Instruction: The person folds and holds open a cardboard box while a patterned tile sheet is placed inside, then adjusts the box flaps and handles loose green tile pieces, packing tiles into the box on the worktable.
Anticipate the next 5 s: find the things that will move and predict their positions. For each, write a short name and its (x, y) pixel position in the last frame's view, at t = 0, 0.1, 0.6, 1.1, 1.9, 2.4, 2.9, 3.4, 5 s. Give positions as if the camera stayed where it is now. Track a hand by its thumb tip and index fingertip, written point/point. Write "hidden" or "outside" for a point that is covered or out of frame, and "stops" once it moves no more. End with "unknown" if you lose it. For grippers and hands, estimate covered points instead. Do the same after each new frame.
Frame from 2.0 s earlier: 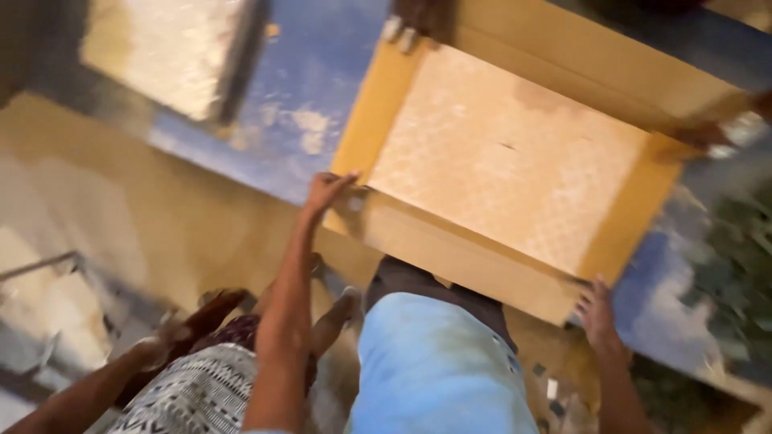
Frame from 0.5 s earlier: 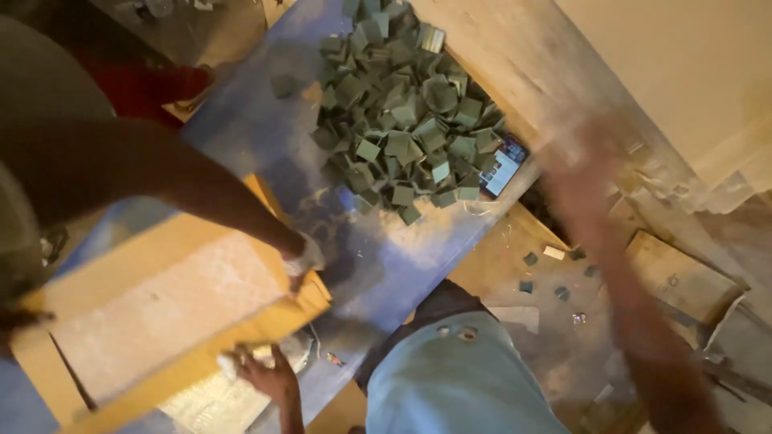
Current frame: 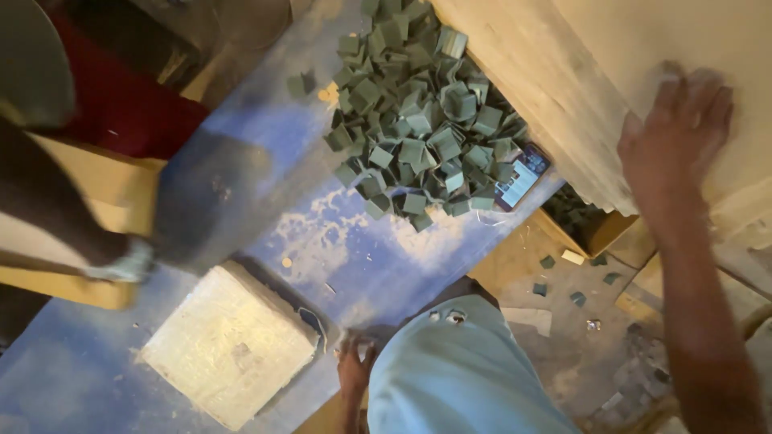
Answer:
die-cut cardboard box: (688, 60) (675, 57) (360, 137) (174, 398) (175, 373) (179, 327) stops
green corner piece: hidden hidden hidden hidden hidden hidden (388, 190) (386, 175) (393, 290)
left hand: (375, 349)/(360, 333) (367, 349)/(347, 338) (319, 342)/(293, 320) (276, 419)/(280, 412) (288, 430)/(297, 420) (385, 380)/(380, 375) (401, 379)/(397, 376) (390, 325)/(383, 318) (386, 372)/(379, 356)
right hand: (629, 114)/(683, 85) (633, 104)/(684, 74) (466, 245)/(460, 237) (306, 431)/(300, 427) (430, 285)/(429, 280) (395, 206)/(391, 179) (395, 203)/(387, 183) (403, 194)/(393, 180) (397, 289)/(389, 293)

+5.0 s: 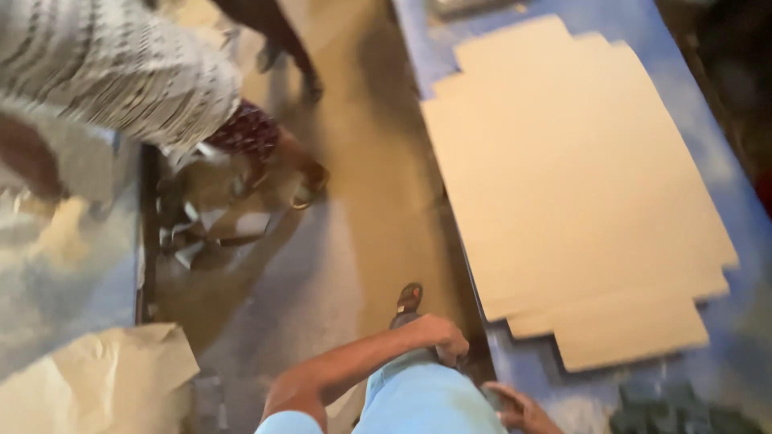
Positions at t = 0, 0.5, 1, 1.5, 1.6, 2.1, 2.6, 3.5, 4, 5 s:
green corner piece: hidden (463, 318) (402, 329) (399, 319) (402, 324) (394, 345) (391, 350) (388, 332) (420, 319) (500, 103)
green corner piece: (492, 398) (531, 392) (570, 387) (609, 382) (614, 375) (622, 359) (620, 360) (597, 359) (554, 360) (555, 382)
left hand: (448, 363)/(457, 356) (461, 330)/(454, 324) (405, 319)/(408, 331) (404, 322)/(396, 325) (408, 328)/(399, 329) (404, 354)/(393, 352) (399, 358)/(388, 348) (394, 340)/(385, 328) (426, 330)/(419, 316) (506, 104)/(490, 115)

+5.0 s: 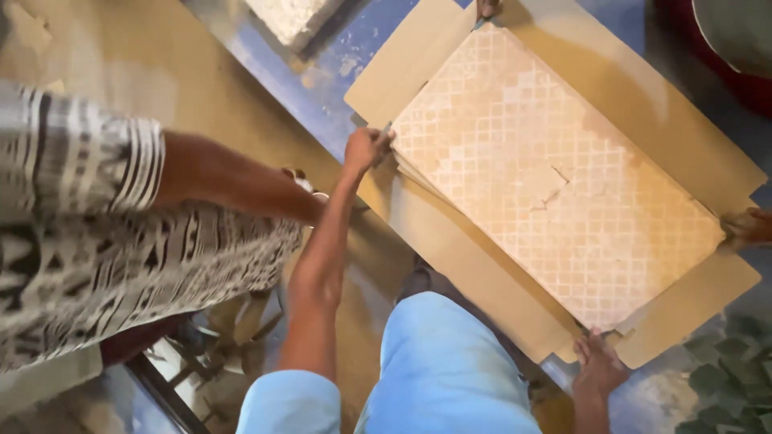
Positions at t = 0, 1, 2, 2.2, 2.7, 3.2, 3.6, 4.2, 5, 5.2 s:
die-cut cardboard box: (552, 181) (533, 195) (586, 202) (583, 188) (633, 243) (665, 273) (693, 272) outside hidden hidden
die-cut cardboard box: hidden hidden hidden hidden hidden outside outside outside (543, 194) (519, 177)
left hand: (391, 132)/(385, 147) (378, 159)/(376, 124) (415, 143)/(397, 153) (398, 131)/(381, 140) (478, 224)/(439, 170) (507, 277)/(523, 226) (533, 272)/(550, 233) outside (459, 269)/(453, 260) (436, 254)/(432, 250)
right hand: (592, 329)/(592, 331) (577, 322)/(612, 309) (588, 332)/(567, 326) (576, 313)/(554, 318) (576, 314)/(574, 304) (657, 428)/(654, 413) outside outside (511, 391)/(511, 377) (514, 387)/(516, 378)

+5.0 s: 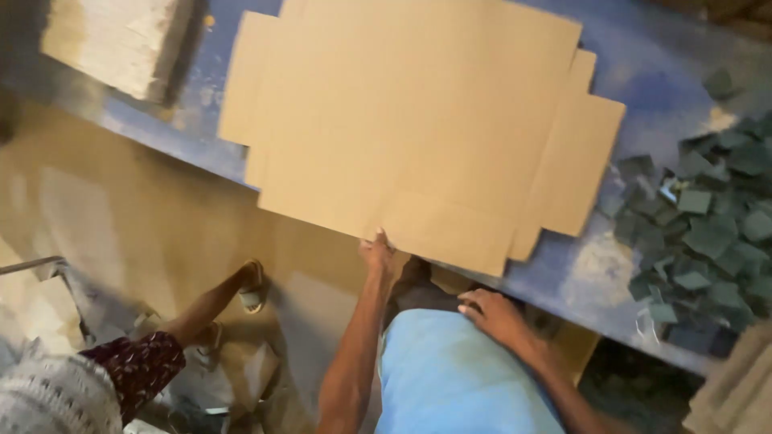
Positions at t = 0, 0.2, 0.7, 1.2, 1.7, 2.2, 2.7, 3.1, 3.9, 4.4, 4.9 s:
die-cut cardboard box: (416, 121) (393, 118) (399, 107) (425, 122) stops
green corner piece: hidden hidden hidden (664, 286) (665, 287) (547, 281) hidden hidden (451, 337) (468, 359) (445, 377)
green corner piece: hidden hidden hidden hidden (720, 315) (639, 327) (588, 330) (575, 310) (586, 182) (565, 201) (532, 230)
left hand: (383, 228)/(377, 223) (362, 226)/(358, 224) (365, 227)/(363, 225) (485, 289)/(482, 286) (694, 303)/(679, 280) (562, 294)/(559, 287) (495, 348)/(491, 331) (486, 335)/(482, 322) (439, 338)/(453, 345) (460, 366)/(470, 368) (441, 388)/(450, 390)
right hand: (464, 311)/(463, 299) (481, 306)/(483, 297) (599, 312)/(618, 308) (675, 289)/(687, 288) (732, 308)/(738, 302) (649, 327)/(655, 318) (603, 338)/(580, 320) (585, 314)/(570, 299) (595, 179)/(583, 181) (574, 202)/(564, 203) (538, 234)/(525, 225)

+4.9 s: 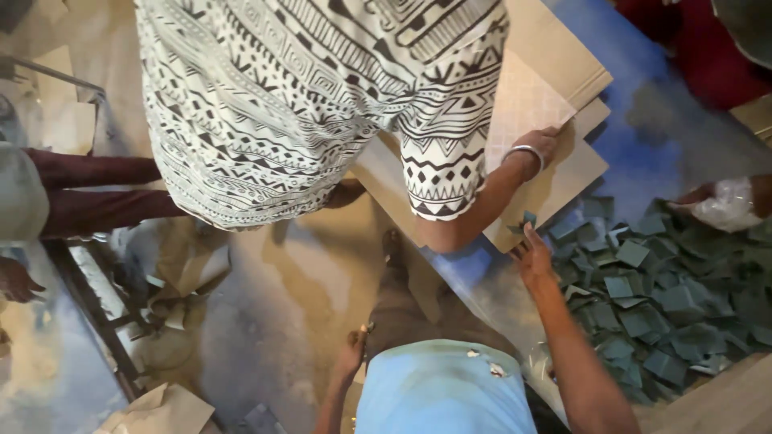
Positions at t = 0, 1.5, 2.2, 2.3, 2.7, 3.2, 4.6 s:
die-cut cardboard box: (519, 102) (519, 102) (519, 102) (519, 102) (474, 106) (466, 102) (467, 92)
green corner piece: (365, 330) (376, 189) (337, 67) (340, 69) (349, 79) hidden hidden
green corner piece: (523, 224) (515, 243) (517, 240) (518, 242) (521, 253) hidden hidden
left hand: (362, 327)/(366, 338) (384, 166)/(384, 175) (336, 46)/(336, 61) (335, 51)/(337, 57) (339, 62)/(326, 56) (337, 68)/(342, 40) (331, 17)/(334, 43)
right hand: (529, 226)/(519, 221) (513, 235)/(510, 242) (517, 241)/(519, 243) (519, 246)/(520, 248) (522, 256)/(517, 263) (495, 238)/(503, 235) (488, 239)/(483, 240)

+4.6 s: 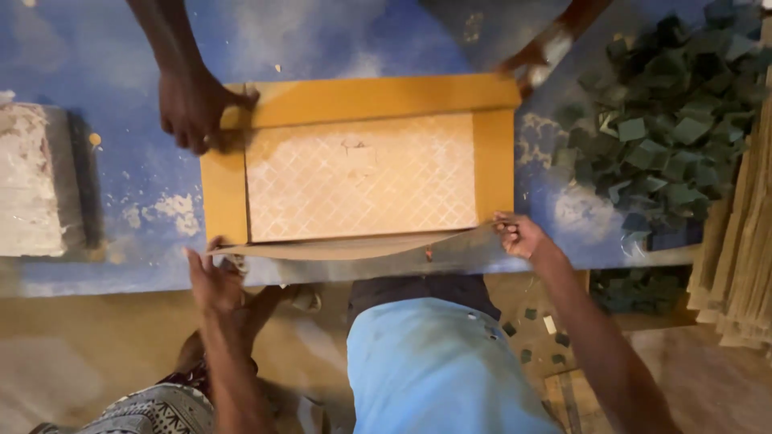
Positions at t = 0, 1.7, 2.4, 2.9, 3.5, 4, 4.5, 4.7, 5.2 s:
die-cut cardboard box: (359, 169) outside hidden hidden hidden hidden hidden hidden hidden
die-cut cardboard box: hidden hidden (351, 122) (326, 143) (315, 146) (375, 140) stops
green corner piece: hidden hidden hidden hidden hidden hidden (652, 208) (647, 220) (574, 260)
green corner piece: hidden hidden hidden hidden hidden hidden hidden (687, 231) (638, 257)
left hand: (194, 245)/(221, 249) (582, 242)/(570, 221) (382, 258)/(370, 251) (362, 270)/(352, 263) (364, 276)/(370, 275) (468, 303)/(458, 300) (584, 219)/(583, 233) (620, 213)/(619, 227) (555, 284)/(541, 280)

